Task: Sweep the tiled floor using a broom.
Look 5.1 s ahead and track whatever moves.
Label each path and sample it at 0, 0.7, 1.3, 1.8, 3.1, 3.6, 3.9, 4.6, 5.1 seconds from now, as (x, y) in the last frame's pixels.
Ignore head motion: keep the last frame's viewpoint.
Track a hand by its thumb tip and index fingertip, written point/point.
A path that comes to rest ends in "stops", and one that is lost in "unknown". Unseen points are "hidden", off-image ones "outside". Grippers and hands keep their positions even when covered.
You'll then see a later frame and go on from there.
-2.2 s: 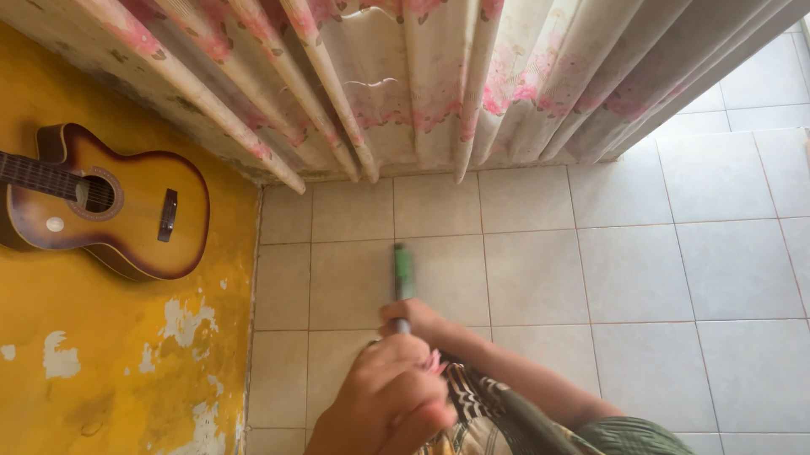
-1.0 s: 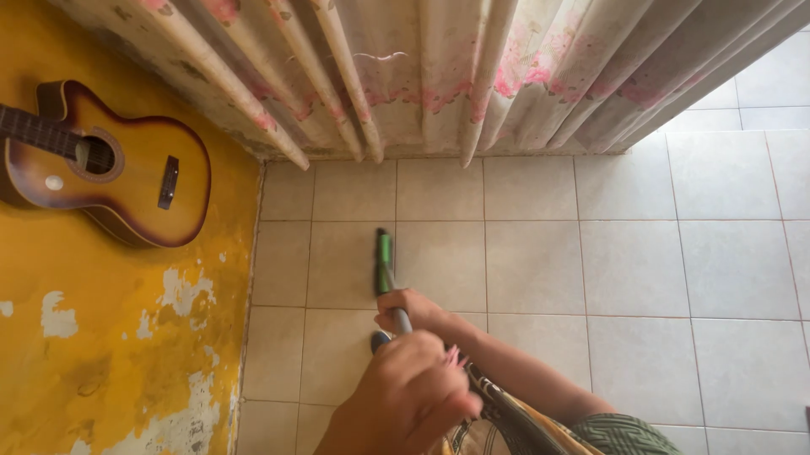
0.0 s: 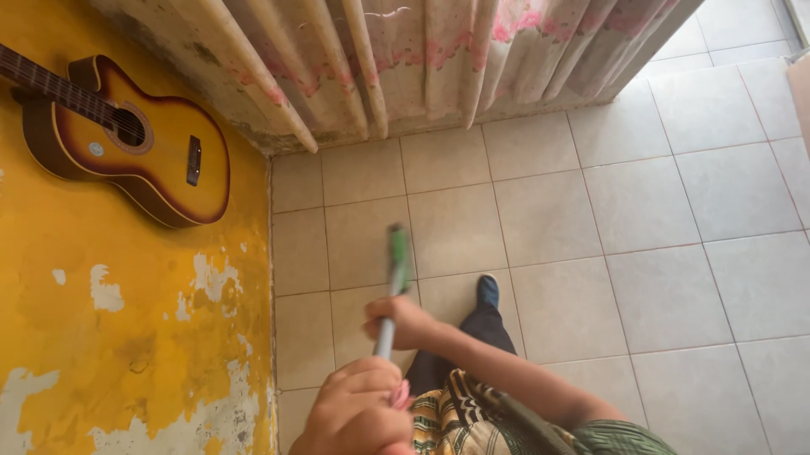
green broom with gray handle: (397, 281) (513, 309) (405, 348) (572, 325) (551, 352) outside outside (202, 447) (319, 428)
left hand: (414, 441)/(401, 414) (466, 412)/(464, 410) outside (584, 433)/(576, 433) outside outside outside outside outside
right hand: (372, 327)/(385, 327) (468, 343)/(477, 340) (401, 377)/(414, 373) (521, 355)/(525, 348) (502, 375)/(514, 369) outside outside (243, 449)/(255, 445) (330, 437)/(340, 426)

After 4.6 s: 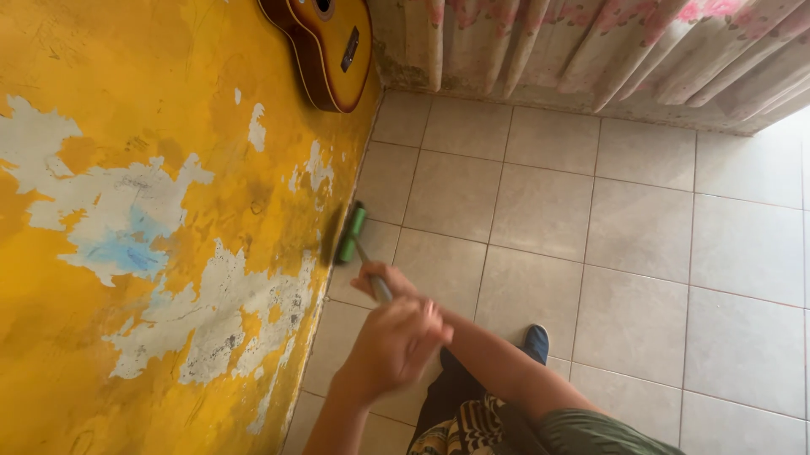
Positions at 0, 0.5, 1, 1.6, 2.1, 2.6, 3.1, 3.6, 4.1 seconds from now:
green broom with gray handle: (361, 253) (465, 275) (532, 307) (601, 321) (780, 345) (723, 324) outside (788, 391) outside
left hand: (444, 339)/(431, 342) (467, 368)/(452, 362) (455, 394)/(448, 400) (682, 446)/(652, 425) outside/(791, 419) outside outside outside outside
right hand: (361, 289)/(370, 291) (431, 313)/(441, 308) (453, 338)/(463, 335) (517, 355)/(525, 350) (628, 344)/(640, 349) (626, 352)/(624, 344) (706, 346)/(718, 348) (718, 399)/(704, 396) (729, 374)/(736, 374)

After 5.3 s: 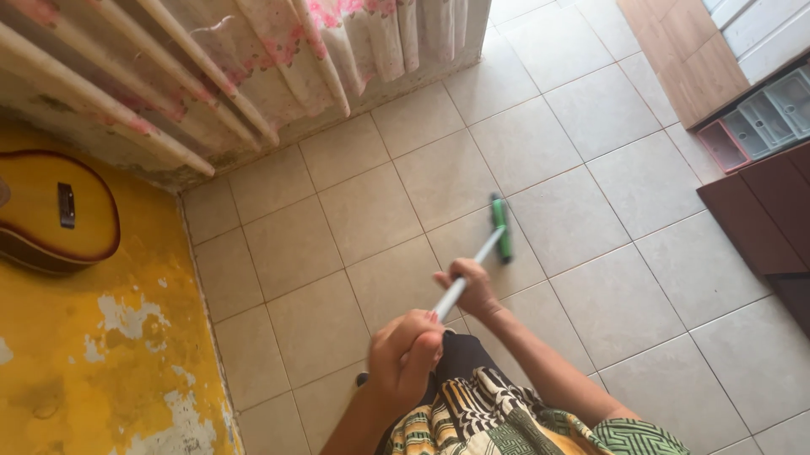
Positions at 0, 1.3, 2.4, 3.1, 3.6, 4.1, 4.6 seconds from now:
green broom with gray handle: (487, 246) (379, 314) (369, 302) (460, 247) (323, 320) (456, 259) (354, 304)
left hand: (434, 334)/(438, 339) (402, 428)/(394, 415) (391, 402)/(383, 399) (399, 328)/(405, 337) (435, 371)/(421, 370) (429, 326)/(427, 332) (418, 396)/(403, 394)
right hand: (436, 280)/(452, 283) (369, 353)/(379, 353) (362, 341)/(375, 338) (432, 289)/(446, 285) (343, 351)/(349, 336) (434, 300)/(445, 297) (363, 349)/(370, 343)

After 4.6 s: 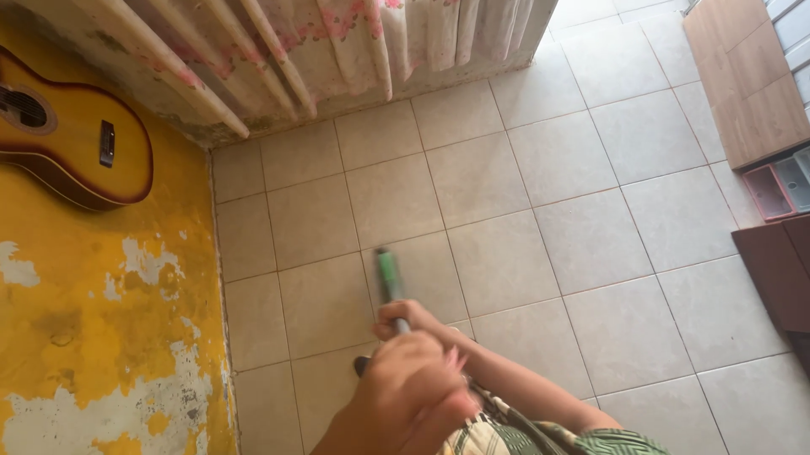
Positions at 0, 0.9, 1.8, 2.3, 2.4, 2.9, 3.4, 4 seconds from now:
green broom with gray handle: (394, 289) (496, 263) (514, 225) (397, 283) (368, 294) (468, 282) (214, 375) (301, 348)
left hand: (470, 396)/(449, 391) (430, 350)/(430, 356) (478, 276)/(476, 286) (448, 373)/(435, 364) (459, 363)/(443, 364) (391, 330)/(399, 344) outside outside
right hand: (386, 335)/(393, 330) (444, 301)/(457, 305) (473, 265)/(478, 261) (381, 318)/(396, 323) (379, 318)/(388, 326) (433, 309)/(440, 308) (242, 398)/(262, 390) (328, 354)/(335, 357)

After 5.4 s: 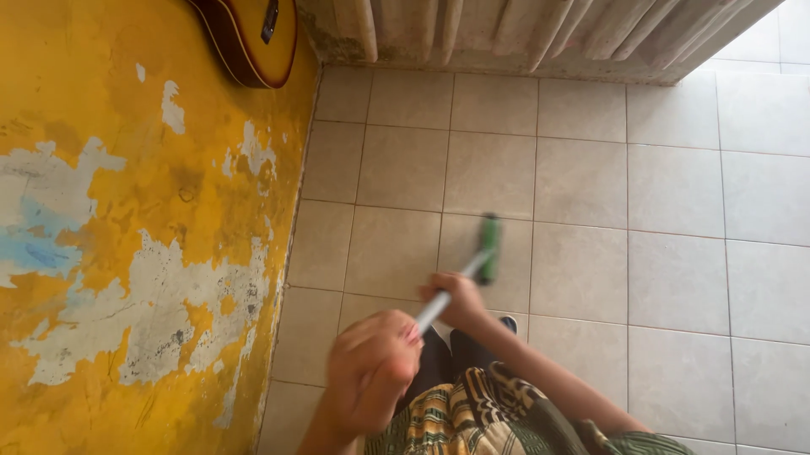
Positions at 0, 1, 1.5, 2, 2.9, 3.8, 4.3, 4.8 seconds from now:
green broom with gray handle: (473, 265) (522, 252) (355, 272) (524, 273) (397, 289) (370, 297) (492, 293) (437, 286)
left hand: (415, 350)/(402, 370) (448, 283)/(454, 297) (494, 319)/(468, 322) (488, 310)/(484, 314) (469, 379)/(445, 377) (486, 413)/(458, 400) (468, 382)/(454, 376) (379, 404)/(372, 404)
right hand: (424, 291)/(437, 299) (468, 270)/(475, 272) (375, 295)/(373, 283) (479, 295)/(482, 287) (388, 327)/(390, 316) (361, 322)/(372, 314) (443, 321)/(447, 314) (385, 319)/(392, 321)

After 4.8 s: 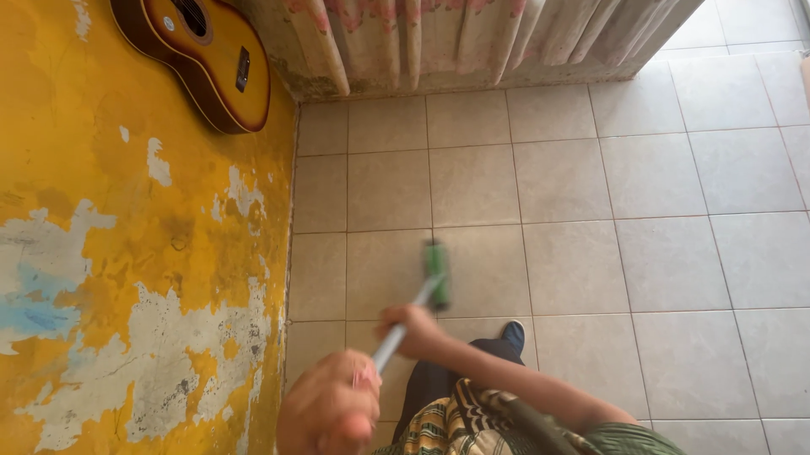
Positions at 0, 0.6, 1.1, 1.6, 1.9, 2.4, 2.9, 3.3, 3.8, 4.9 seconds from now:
green broom with gray handle: (425, 292) (404, 299) (535, 282) (472, 309) (648, 318) (727, 340) (758, 363) (772, 333) (723, 351) (752, 359)
left hand: (371, 401)/(368, 406) (417, 391)/(401, 384) (456, 344)/(459, 352) (605, 412)/(579, 403) (686, 408)/(672, 403) outside/(789, 454) outside (788, 427)/(784, 435) outside outside
right hand: (384, 334)/(391, 335) (386, 348)/(390, 339) (470, 311)/(477, 311) (442, 346)/(448, 344) (557, 345)/(561, 341) (595, 358)/(600, 356) (634, 390)/(634, 379) (631, 342)/(644, 346) (612, 387)/(607, 377) (626, 381)/(619, 367)

